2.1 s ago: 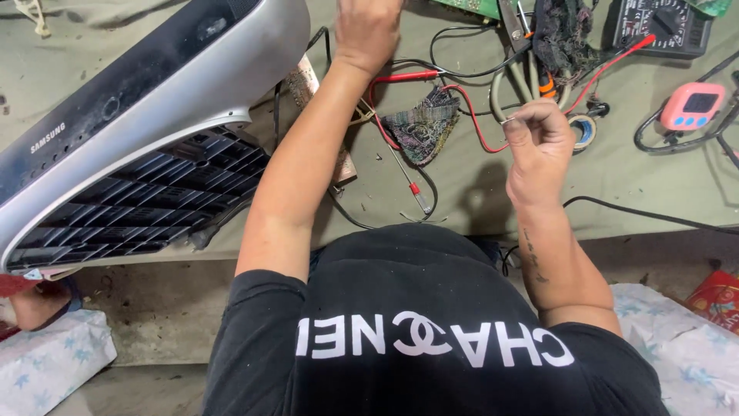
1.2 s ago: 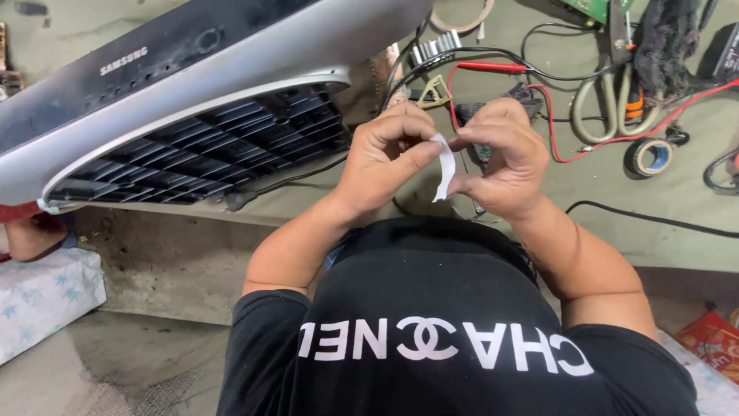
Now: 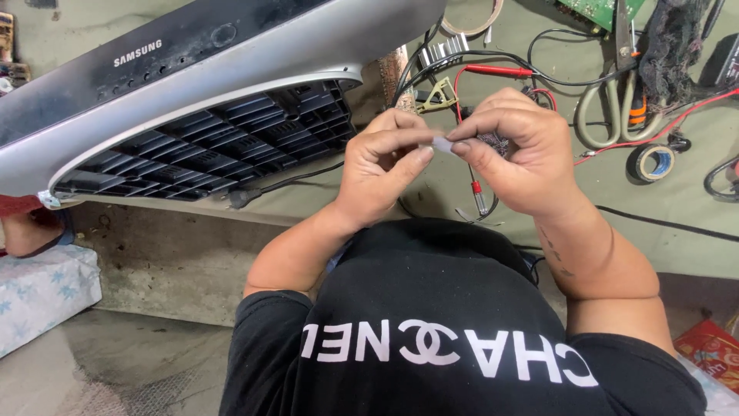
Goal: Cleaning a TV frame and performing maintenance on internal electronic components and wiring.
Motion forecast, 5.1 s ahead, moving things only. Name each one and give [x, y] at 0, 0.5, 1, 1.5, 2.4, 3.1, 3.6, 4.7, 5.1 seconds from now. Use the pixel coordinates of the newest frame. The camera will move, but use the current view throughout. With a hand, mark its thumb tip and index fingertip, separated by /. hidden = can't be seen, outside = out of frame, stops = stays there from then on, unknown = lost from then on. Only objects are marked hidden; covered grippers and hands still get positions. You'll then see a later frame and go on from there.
white tape backing strip: [442, 144] [449, 155] [447, 156] [435, 138] [424, 151] [463, 137] [481, 132] [481, 132] [470, 133]
translucent piece of tape: hidden hidden hidden hidden hidden hidden hidden [478, 130] [461, 130]
left hand: [427, 148]/[434, 134] [435, 156]/[440, 154] [438, 161]/[442, 158] [427, 142]/[430, 144] [415, 146]/[425, 142] [447, 136]/[457, 132] [468, 136]/[475, 134] [467, 132]/[472, 131] [457, 128]/[458, 129]
right hand: [450, 142]/[454, 138] [456, 152]/[456, 144] [454, 153]/[453, 147] [451, 133]/[456, 122] [440, 140]/[433, 144] [476, 130]/[477, 127] [488, 135]/[490, 129] [588, 103]/[586, 96] [466, 146]/[469, 105]

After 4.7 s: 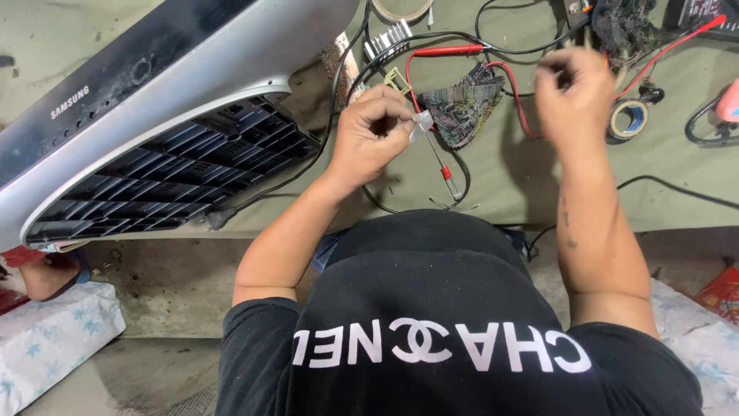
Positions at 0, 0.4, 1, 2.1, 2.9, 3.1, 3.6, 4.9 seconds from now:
white tape backing strip: [420, 125] [414, 126] [520, 90] hidden [502, 87] stops
translucent piece of tape: [420, 122] [408, 123] [423, 111] [392, 58] [361, 68] [389, 83] [396, 92] [446, 100]
red probe handle: [448, 50] [448, 50] [448, 50] [434, 88] [510, 40] [464, 75] stops
red multimeter lead wire: [516, 98] [516, 98] [516, 98] [405, 119] [393, 106] [412, 125] [413, 131] [429, 114]
left hand: [410, 126]/[414, 124] [399, 124]/[401, 124] [412, 113]/[413, 118] [391, 58]/[392, 55] [362, 74]/[361, 73] [387, 89]/[386, 85] [394, 98]/[394, 96] [422, 123]/[431, 106]
right hand: [539, 73]/[536, 66] [418, 138]/[414, 97] [529, 102]/[531, 67] [442, 90]/[450, 79] [520, 44]/[524, 31] [458, 68]/[458, 55] [410, 106]/[402, 100] [460, 109]/[462, 108]

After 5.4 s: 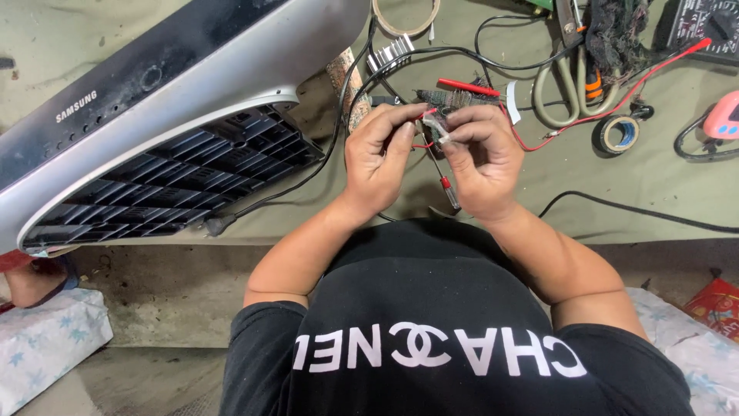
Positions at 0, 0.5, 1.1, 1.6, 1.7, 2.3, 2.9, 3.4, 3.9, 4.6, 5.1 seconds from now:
translucent piece of tape: [436, 126] [434, 121] [450, 160] [437, 122] [436, 122] [437, 127] [444, 133] [447, 144] [426, 128] [423, 119] [427, 124]
red multimeter lead wire: [424, 117] [410, 122] [419, 113] [423, 139] [422, 140] [428, 140] [422, 145] [424, 151] [418, 159] stops
left hand: [408, 121]/[426, 106] [422, 125]/[423, 108] [406, 115]/[416, 108] [435, 143]/[433, 130] [437, 142]/[436, 128] [433, 139]/[433, 132] [440, 142]/[441, 139] [445, 150]/[444, 146] [417, 133]/[419, 131] [415, 126]/[417, 120] [420, 127]/[418, 121]
right hand: [447, 140]/[453, 138] [442, 136]/[448, 135] [453, 170]/[461, 167] [443, 135]/[448, 134] [445, 135]/[449, 132] [443, 140]/[447, 137] [444, 147]/[462, 140] [450, 156]/[460, 132] [430, 147]/[435, 127] [432, 143]/[440, 130] [438, 131]/[443, 128]

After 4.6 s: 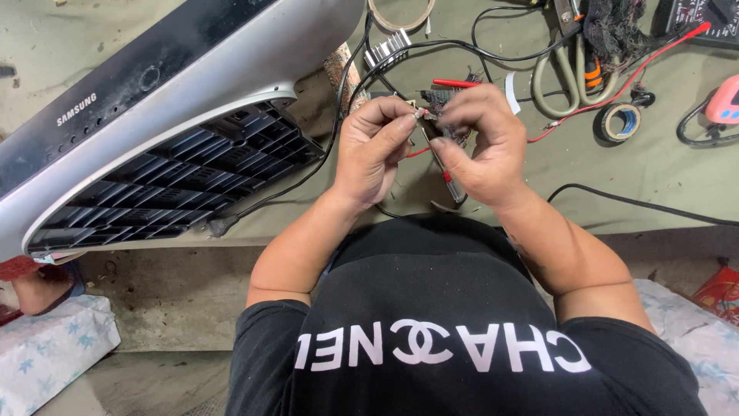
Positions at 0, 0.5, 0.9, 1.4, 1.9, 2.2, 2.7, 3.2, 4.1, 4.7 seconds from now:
translucent piece of tape: [420, 114] [425, 118] [434, 120] [437, 117] [439, 122] [429, 114] [437, 124] [439, 130] [442, 143] [439, 128]
red multimeter lead wire: [417, 153] [419, 152] [401, 131] [429, 117] [425, 123] [427, 113] [411, 127] [420, 122] [437, 144] [410, 129]
left hand: [413, 121]/[414, 115] [417, 122]/[415, 116] [426, 122]/[425, 117] [419, 131]/[428, 119] [419, 134]/[430, 122] [412, 127]/[422, 114] [429, 122]/[430, 122] [425, 151]/[443, 141] [435, 141]/[440, 139] [427, 127]/[430, 123]
right hand: [430, 137]/[438, 124] [435, 125]/[440, 122] [429, 137]/[434, 136] [467, 143]/[442, 129] [462, 141]/[450, 120] [474, 156]/[443, 129] [442, 128]/[448, 110] [449, 138]/[450, 140] [440, 146]/[446, 132] [447, 137]/[453, 110]

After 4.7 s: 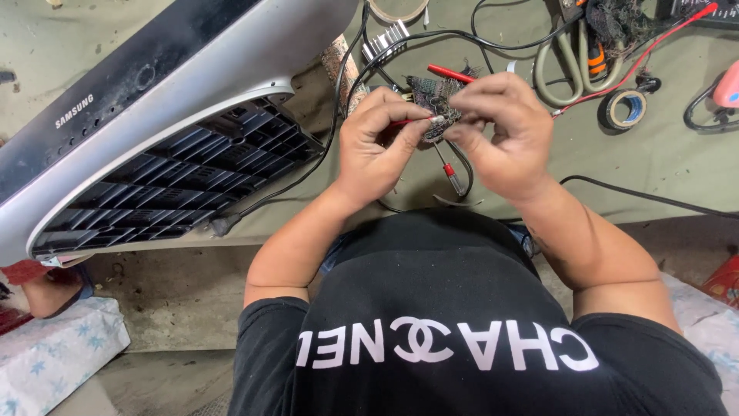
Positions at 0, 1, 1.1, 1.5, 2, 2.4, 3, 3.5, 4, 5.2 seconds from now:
translucent piece of tape: [438, 120] [410, 114] [407, 117] [414, 126] hidden hidden hidden [417, 125] [416, 129] hidden
red probe handle: [455, 74] [442, 74] [448, 100] [438, 122] [438, 132] [438, 133] [443, 134] [444, 120] [444, 123] [468, 156]
red multimeter lead wire: [408, 122] [395, 118] [392, 122] [391, 132] [412, 139] [413, 141] [420, 142] [410, 129] [387, 137] [394, 143]
left hand: [426, 120]/[428, 115] [403, 121]/[402, 112] [401, 121]/[401, 113] [411, 126]/[412, 119] [412, 138]/[417, 134] [410, 136]/[414, 134] [406, 139]/[420, 132] [408, 132]/[410, 116] [404, 129]/[406, 129] [415, 138]/[418, 133]
right hand: [446, 129]/[451, 101] [442, 81]/[442, 69] [442, 100]/[440, 89] [445, 122]/[444, 114] [447, 128]/[447, 124] [447, 125]/[446, 118] [449, 128]/[453, 120] [453, 115]/[446, 101] [467, 114]/[459, 104] [417, 128]/[418, 134]

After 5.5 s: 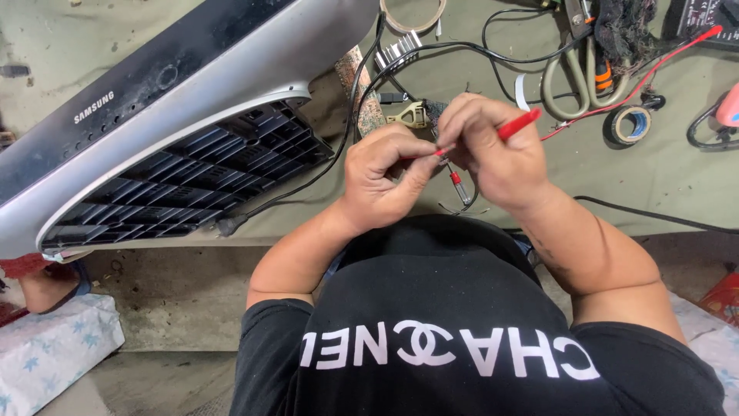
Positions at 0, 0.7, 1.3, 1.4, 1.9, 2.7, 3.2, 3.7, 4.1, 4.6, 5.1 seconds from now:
red probe handle: [516, 125] [503, 154] [512, 146] [514, 150] [503, 138] [458, 140] [452, 135] [452, 134] [453, 133] [457, 135] [451, 134]
red multimeter lead wire: [436, 153] [417, 150] [409, 152] [412, 153] [412, 157] [399, 146] [429, 139] stops
left hand: [437, 152]/[437, 147] [437, 148]/[439, 139] [434, 145]/[436, 137] [437, 149]/[438, 140] [430, 150]/[434, 145] [422, 146]/[428, 140] [416, 144]/[427, 133] [422, 135]/[426, 129] [423, 132]/[430, 128] [426, 137]/[427, 127] [425, 136]/[427, 137]
right hand: [463, 118]/[438, 143] [444, 134]/[443, 140] [436, 151]/[438, 136] [435, 149]/[440, 140] [453, 162]/[475, 119] [469, 133]/[467, 127] [476, 123]/[467, 122] [465, 123]/[464, 122] [472, 131]/[466, 128] [465, 136]/[462, 122] [496, 114]/[466, 117]

